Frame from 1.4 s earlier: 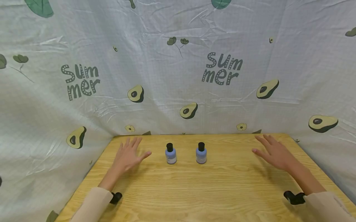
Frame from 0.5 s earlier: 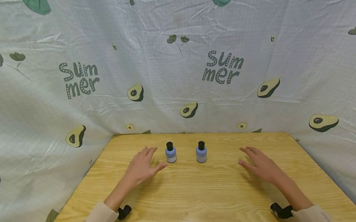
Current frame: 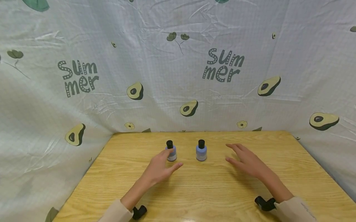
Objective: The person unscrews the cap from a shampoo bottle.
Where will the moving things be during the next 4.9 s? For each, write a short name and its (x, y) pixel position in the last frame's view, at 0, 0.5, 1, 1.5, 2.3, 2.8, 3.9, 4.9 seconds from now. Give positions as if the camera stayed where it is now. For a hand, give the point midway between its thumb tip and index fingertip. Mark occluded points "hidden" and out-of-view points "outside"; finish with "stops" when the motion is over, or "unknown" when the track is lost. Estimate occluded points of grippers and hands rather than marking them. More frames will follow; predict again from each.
small blue shampoo bottle with black cap: (201, 151) (201, 151) (201, 151) (201, 152) (196, 160) (195, 162) (195, 166) (195, 166)
left hand: (177, 155) (189, 148) (198, 149) (200, 152) (195, 160) (194, 163) (194, 166) (197, 168)
right hand: (224, 151) (217, 149) (214, 147) (211, 146) (206, 148) (200, 152) (198, 156) (196, 158)

